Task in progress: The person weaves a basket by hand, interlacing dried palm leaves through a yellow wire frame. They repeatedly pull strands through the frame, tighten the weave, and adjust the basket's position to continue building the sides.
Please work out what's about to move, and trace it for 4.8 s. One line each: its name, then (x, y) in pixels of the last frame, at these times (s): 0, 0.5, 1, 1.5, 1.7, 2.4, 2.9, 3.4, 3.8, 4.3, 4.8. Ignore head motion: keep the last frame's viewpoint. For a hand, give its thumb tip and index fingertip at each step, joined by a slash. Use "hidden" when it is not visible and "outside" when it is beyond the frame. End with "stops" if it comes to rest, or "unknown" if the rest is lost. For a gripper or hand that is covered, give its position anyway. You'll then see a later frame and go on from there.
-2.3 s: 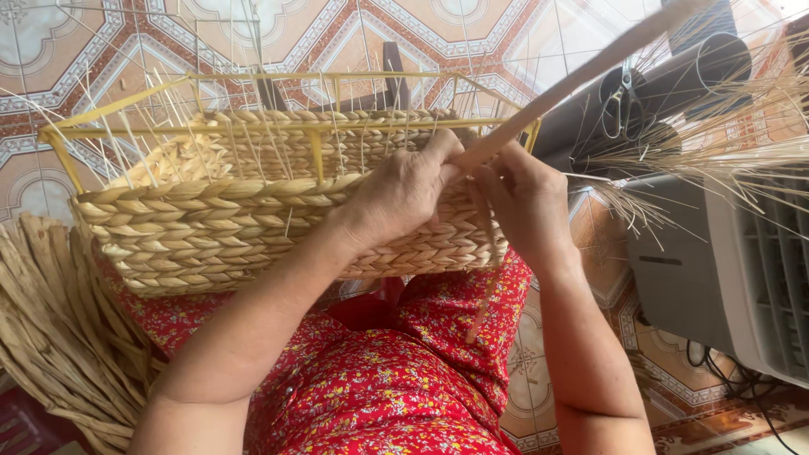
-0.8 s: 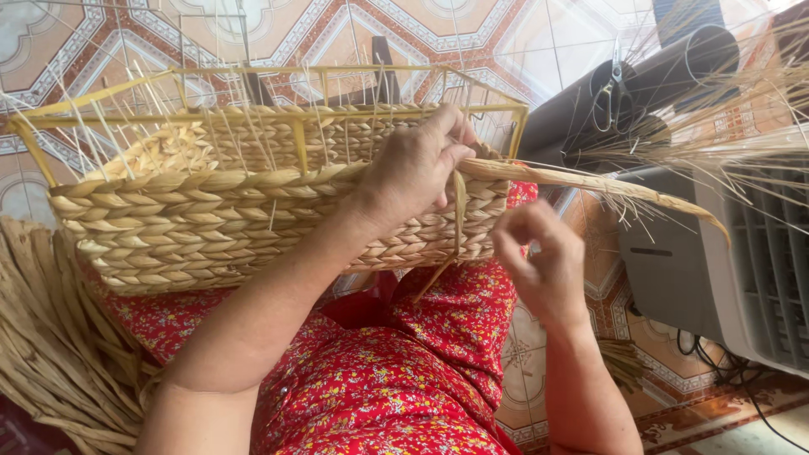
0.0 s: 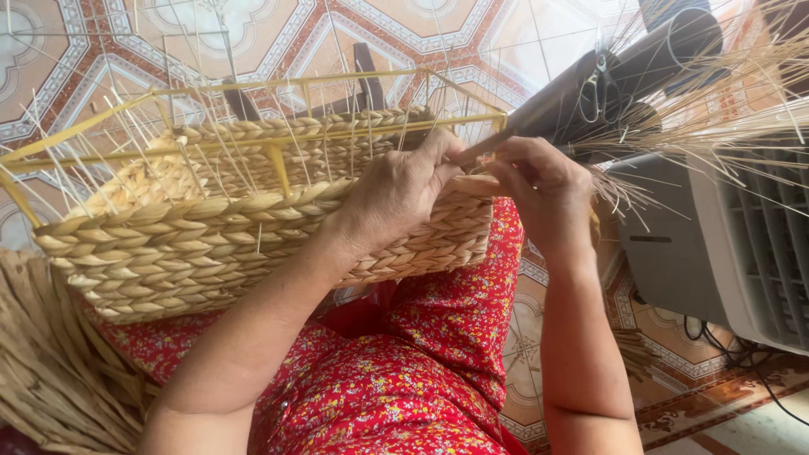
woven basket with yellow wire frame: (272, 202) (264, 203) (265, 200) (262, 204) (263, 203) (268, 193) (271, 192) (267, 188) (261, 195) (261, 193) (258, 181)
long dried palm leaf strand: (487, 145) (514, 207) (520, 206) (549, 138) (544, 112) (471, 82) (476, 131) (535, 134) (559, 168) (620, 151) (574, 178)
short dried palm leaf strand: (480, 185) (488, 176) (494, 169) (512, 182) (504, 225) (530, 202) (521, 202) (520, 201) (513, 205) (541, 177) hidden
left hand: (454, 163)/(451, 157) (479, 170)/(485, 162) (464, 157)/(455, 139) (490, 166)/(482, 168) (485, 185)/(476, 180) (480, 150)/(474, 167) (483, 149)/(479, 146) (482, 164)/(473, 148) (474, 168)/(478, 161) (465, 165)/(471, 159) (490, 146)/(487, 140)
right hand: (488, 164)/(489, 157) (494, 179)/(514, 151) (528, 174)/(528, 156) (546, 174)/(557, 167) (516, 162)/(516, 147) (509, 144)/(503, 124) (552, 140)/(530, 147) (576, 166)/(577, 153) (556, 188)/(559, 170) (531, 173)/(530, 163) (500, 148)/(504, 126)

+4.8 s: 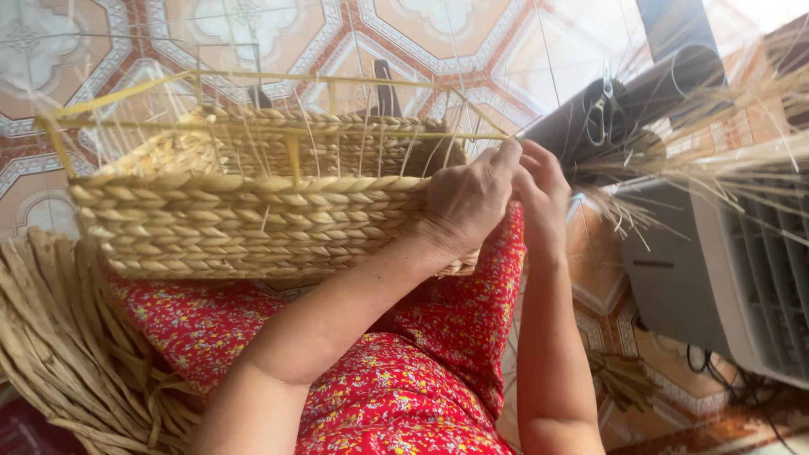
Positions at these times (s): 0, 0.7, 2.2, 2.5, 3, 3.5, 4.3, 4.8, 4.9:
woven basket with yellow wire frame: (284, 183) (341, 228) (279, 255) (276, 236) (303, 229) (276, 254) (272, 259) (269, 262) (272, 254)
long dried palm leaf strand: (588, 194) (461, 241) (387, 342) (387, 333) (385, 336) (385, 336) (385, 336) (391, 354) (392, 353)
dried palm leaf strand: hidden hidden hidden hidden hidden outside (191, 350) (438, 380) (391, 353)
left hand: (507, 163)/(505, 157) (59, 230)/(24, 252) (224, 280)/(237, 278) (202, 262)/(217, 260) (112, 314)/(89, 321) (7, 372)/(31, 348) (216, 362)/(211, 349) (221, 305)/(195, 313) (217, 316)/(189, 326)
right hand: (515, 168)/(521, 147) (522, 201)/(513, 169) (257, 315)/(252, 290) (282, 285)/(272, 282) (384, 309)/(367, 303) (358, 329)/(353, 290) unknown

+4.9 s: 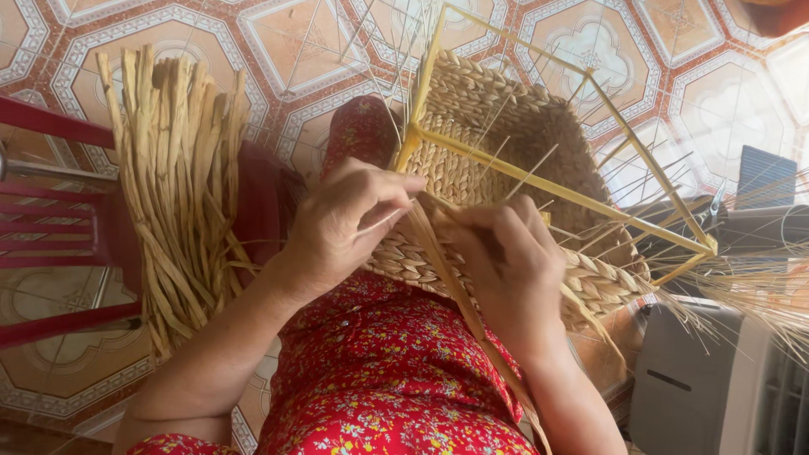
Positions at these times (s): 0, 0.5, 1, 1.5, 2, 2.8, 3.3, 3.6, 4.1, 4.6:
long dried palm leaf strand: (473, 322) (468, 337) (626, 316) (565, 207) (482, 224) (663, 351) (587, 366) (451, 246) (486, 325) (621, 331)
dried palm leaf strand: (575, 303) (558, 309) (524, 337) (489, 365) (470, 311) (558, 328) (618, 340) (634, 305) (627, 323) (673, 414)
left hand: (416, 207)/(408, 201) (415, 212)/(406, 208) (433, 205)/(431, 194) (434, 193)/(426, 196) (439, 199)/(446, 193) (461, 219)/(457, 211) (448, 207)/(452, 205) (463, 214)/(459, 211) (465, 214)/(461, 199) (481, 231)/(474, 224)
right hand: (460, 234)/(468, 223) (423, 202)/(436, 192) (485, 246)/(481, 220) (448, 227)/(447, 208) (505, 245)/(525, 233) (485, 255)/(492, 244) (470, 232)/(480, 209) (474, 265)/(490, 248) (485, 258)/(488, 233) (517, 265)/(527, 227)

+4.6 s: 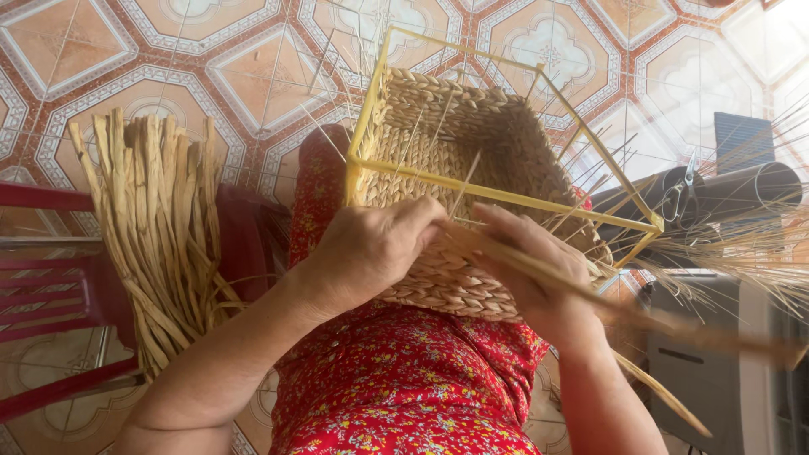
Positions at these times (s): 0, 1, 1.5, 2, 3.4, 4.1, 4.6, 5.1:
woven basket with yellow wire frame: (461, 183) (465, 169) (462, 167) (466, 178) (458, 178) (462, 167) (452, 158) (444, 149)
long dried palm leaf strand: (607, 306) (511, 237) (521, 229) (463, 246) hidden (480, 288) (518, 294) (495, 287)
dried palm leaf strand: (645, 379) (471, 308) (556, 250) (641, 193) (620, 257) (504, 239) (477, 238) (467, 237)
left hand: (442, 228)/(433, 223) (436, 215)/(429, 203) (470, 226)/(465, 219) (460, 224)/(452, 219) (476, 239)/(482, 228) (448, 272)/(464, 257) (453, 268)/(460, 254) (449, 255)/(447, 243)
right hand: (482, 256)/(484, 218) (513, 262)/(527, 255) (547, 250)/(550, 239) (485, 248)/(483, 239) (524, 243)/(525, 238) (507, 305)/(510, 291) (538, 195)/(518, 178) (498, 206)/(492, 207)

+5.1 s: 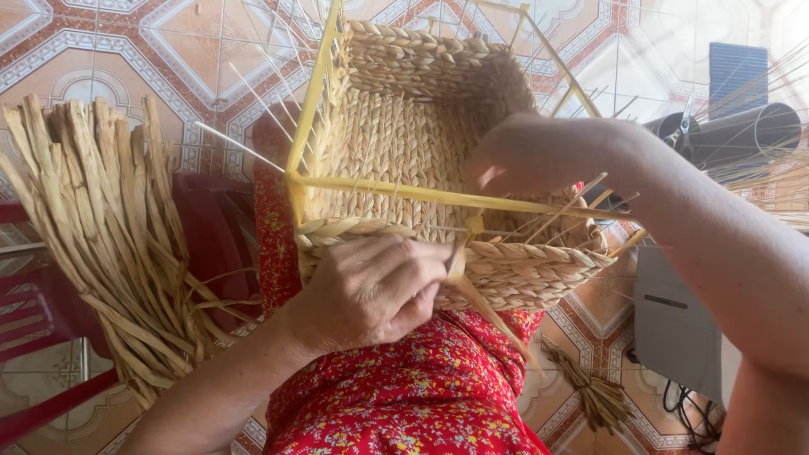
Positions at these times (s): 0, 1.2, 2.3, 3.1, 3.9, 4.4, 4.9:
woven basket with yellow wire frame: (423, 158) (441, 157) (451, 166) (466, 200) (467, 200) (452, 188) (447, 183)
long dried palm leaf strand: (493, 316) (553, 348) (520, 384) (576, 317) (537, 392) (509, 326) (579, 296)
dried palm leaf strand: (458, 259) (565, 237) (561, 406) (530, 349) (684, 317) (584, 281) (693, 338)
left hand: (439, 279)/(436, 270) (497, 259)/(507, 246) (504, 348)/(535, 350) (466, 283)/(516, 277) (512, 253)/(504, 256) (506, 252)/(518, 244) (512, 249)/(513, 241)
right hand: (489, 204)/(483, 202) (527, 210)/(490, 207) (517, 303)/(518, 263) (536, 341)/(525, 303) (526, 307)/(523, 300) (559, 285)/(569, 274) (558, 272)/(564, 237)

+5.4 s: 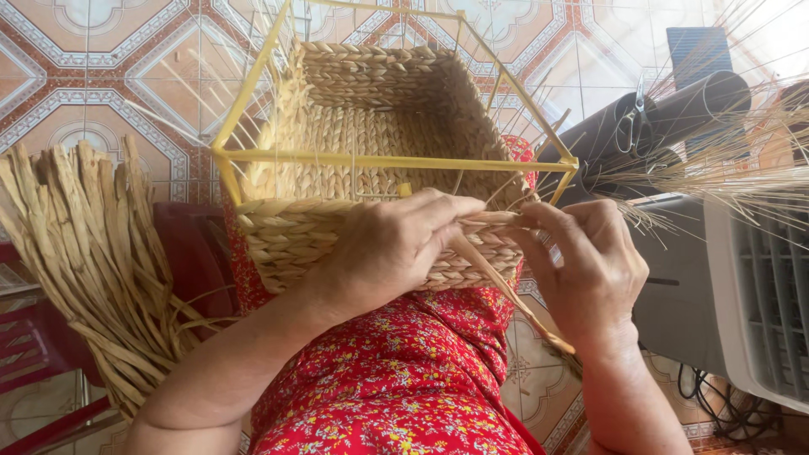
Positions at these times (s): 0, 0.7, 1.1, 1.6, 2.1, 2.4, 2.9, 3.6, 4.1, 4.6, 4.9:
woven basket with yellow wire frame: (379, 158) (381, 152) (384, 157) (376, 154) (380, 157) (379, 155) (373, 145) (372, 150) (369, 156) (378, 161) (347, 166)
long dried palm leaf strand: (496, 220) (519, 206) (487, 244) (483, 268) (477, 264) (485, 263) (482, 237) (505, 194) (525, 200) hidden hidden
dried palm leaf strand: (512, 297) (581, 278) (638, 158) (634, 197) (626, 236) (556, 300) (505, 215) (513, 260) (522, 304) (526, 299) (503, 299)
left hand: (460, 221)/(468, 215) (456, 236)/(461, 187) (475, 213)/(465, 203) (473, 206)/(466, 200) (461, 219)/(476, 206) (469, 232)/(497, 220) (461, 202)/(461, 187) (479, 206)/(474, 197) (495, 218)/(494, 201) (501, 225)/(506, 209) (465, 235)/(474, 199)
right hand: (512, 231)/(532, 214) (499, 267)/(505, 249) (515, 247)/(508, 230) (504, 236)/(517, 208) (537, 241)/(550, 231) (553, 317)/(547, 284) (545, 227)/(552, 210) (493, 213)/(493, 204) (530, 221)/(554, 206) (530, 221)/(547, 228) (553, 228)/(563, 228)

